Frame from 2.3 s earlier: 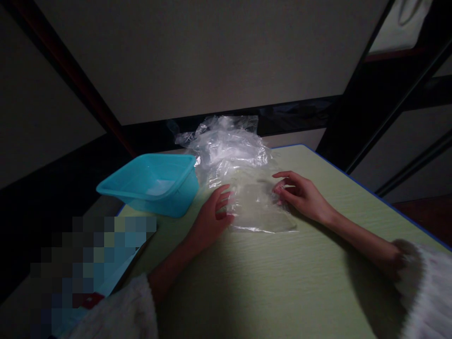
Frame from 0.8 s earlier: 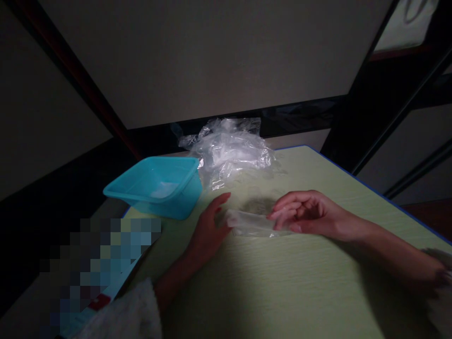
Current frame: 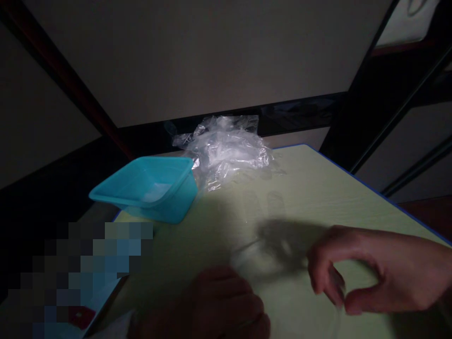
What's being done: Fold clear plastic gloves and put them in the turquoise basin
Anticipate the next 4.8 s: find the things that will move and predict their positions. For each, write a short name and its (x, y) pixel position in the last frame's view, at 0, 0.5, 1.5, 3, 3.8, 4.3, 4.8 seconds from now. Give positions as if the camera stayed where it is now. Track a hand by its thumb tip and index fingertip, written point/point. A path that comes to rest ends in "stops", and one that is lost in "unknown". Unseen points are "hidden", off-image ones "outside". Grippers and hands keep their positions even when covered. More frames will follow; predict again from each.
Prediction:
clear plastic glove: (282, 282) (282, 286) (276, 287) (269, 288) (271, 285) (267, 278) (268, 278)
left hand: outside outside outside/(259, 250) (248, 296)/(252, 227) unknown
right hand: (343, 312)/(323, 309) (322, 312)/(306, 312) (285, 262)/(263, 258) (282, 295)/(280, 295) (284, 288)/(261, 259) outside outside

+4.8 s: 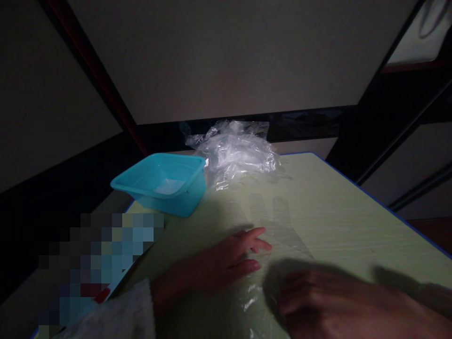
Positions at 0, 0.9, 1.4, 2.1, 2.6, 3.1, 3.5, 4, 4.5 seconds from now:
clear plastic glove: (272, 273) (274, 265) (275, 263) (289, 254) (273, 233) (269, 224) (266, 223) (264, 215) (264, 208)
left hand: (263, 268)/(268, 233) (248, 333)/(264, 252) (253, 280)/(252, 286) (261, 258)/(258, 270) (259, 212)/(246, 216) (251, 202)/(242, 205) (245, 202)/(241, 204) (244, 201)/(239, 204) (245, 200)/(240, 199)
right hand: outside (306, 282)/(311, 289) (302, 276)/(303, 282) (290, 237)/(287, 253) (303, 207)/(278, 236) (289, 217)/(274, 230) (282, 236)/(273, 222) (288, 232)/(273, 202) (280, 220)/(273, 198)

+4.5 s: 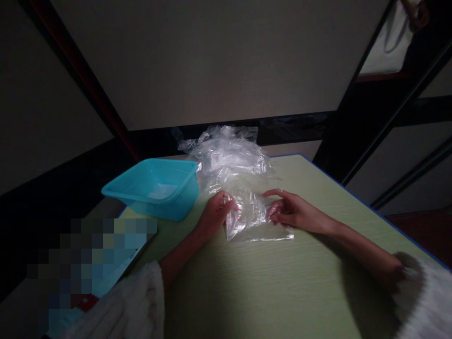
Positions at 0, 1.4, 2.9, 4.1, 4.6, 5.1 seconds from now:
clear plastic glove: (254, 209) (252, 209) (253, 217) (249, 219) (253, 217) (256, 222)
left hand: (237, 202)/(232, 201) (224, 214)/(211, 187) (252, 236)/(252, 212) (241, 250)/(245, 227) (239, 242)/(244, 230) (232, 229)/(238, 234)
right hand: (269, 219)/(263, 199) (274, 203)/(278, 186) (257, 234)/(248, 209) (282, 235)/(261, 236) (276, 221)/(269, 225) (279, 210)/(278, 216)

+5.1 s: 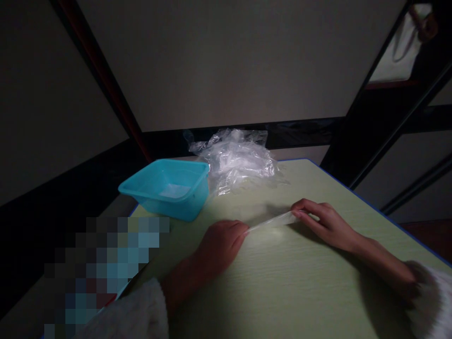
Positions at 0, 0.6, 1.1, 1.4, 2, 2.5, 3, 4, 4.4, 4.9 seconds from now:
clear plastic glove: (268, 223) (276, 237) (277, 248) (269, 248) (267, 241) (266, 241) stops
left hand: (244, 230)/(249, 234) (246, 231)/(244, 255) (248, 228)/(241, 241) (243, 222)/(236, 233) (237, 216)/(233, 230) (238, 226)/(245, 214) (254, 262)/(256, 257) (248, 254)/(256, 259) (249, 256)/(253, 225) (249, 257)/(243, 219)
right hand: (293, 212)/(290, 218) (306, 214)/(305, 223) (285, 211)/(293, 223) (277, 209)/(283, 218) (276, 205)/(279, 213) (278, 223)/(268, 219) (294, 275)/(289, 271) (299, 257)/(290, 264) (282, 232)/(264, 218) (280, 235)/(265, 211)

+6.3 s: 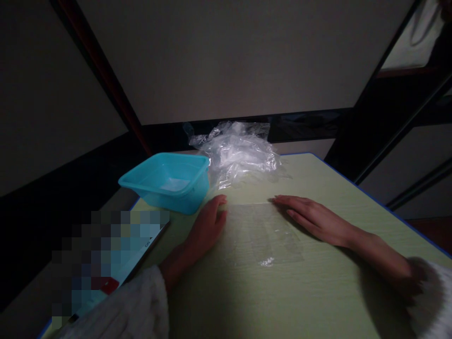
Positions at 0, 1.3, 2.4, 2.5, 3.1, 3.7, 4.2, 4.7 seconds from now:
clear plastic glove: (258, 234) (261, 233) (260, 227) (259, 226) (253, 225) (252, 224) (249, 224) (249, 228)
left hand: (222, 212)/(227, 200) (230, 205)/(235, 202) (236, 213)/(245, 213) (236, 213)/(243, 211) (230, 206)/(236, 202) (225, 211)/(232, 204) (233, 220)/(241, 220) (233, 230)/(246, 232)
right hand: (286, 212)/(272, 202) (284, 201)/(277, 206) (298, 207)/(274, 206) (298, 207)/(275, 207) (298, 216)/(277, 222) (297, 221)/(277, 230) (288, 222)/(268, 224) (280, 244)/(261, 211)

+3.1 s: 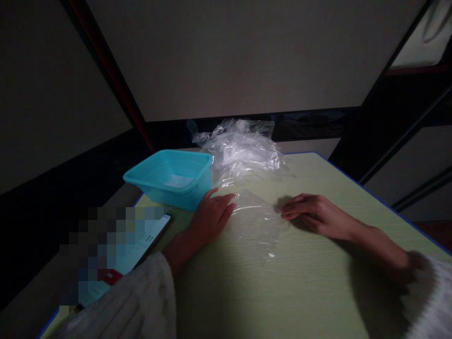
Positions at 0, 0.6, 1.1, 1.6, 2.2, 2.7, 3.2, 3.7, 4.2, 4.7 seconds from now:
left hand: (233, 203)/(239, 200) (229, 208)/(235, 202) (236, 218)/(245, 218) (236, 228)/(249, 230) (234, 226)/(244, 232) (228, 212)/(236, 201) (234, 216)/(238, 197) (231, 213)/(235, 195) (228, 210)/(232, 195) (225, 207)/(229, 193)
right hand: (302, 215)/(280, 222) (300, 221)/(280, 229) (292, 222)/(271, 223) (283, 243)/(265, 210) (278, 237)/(262, 193) (276, 236)/(262, 193) (275, 235)/(261, 192) (276, 230)/(264, 190) (276, 236)/(261, 195) (279, 247)/(265, 199)

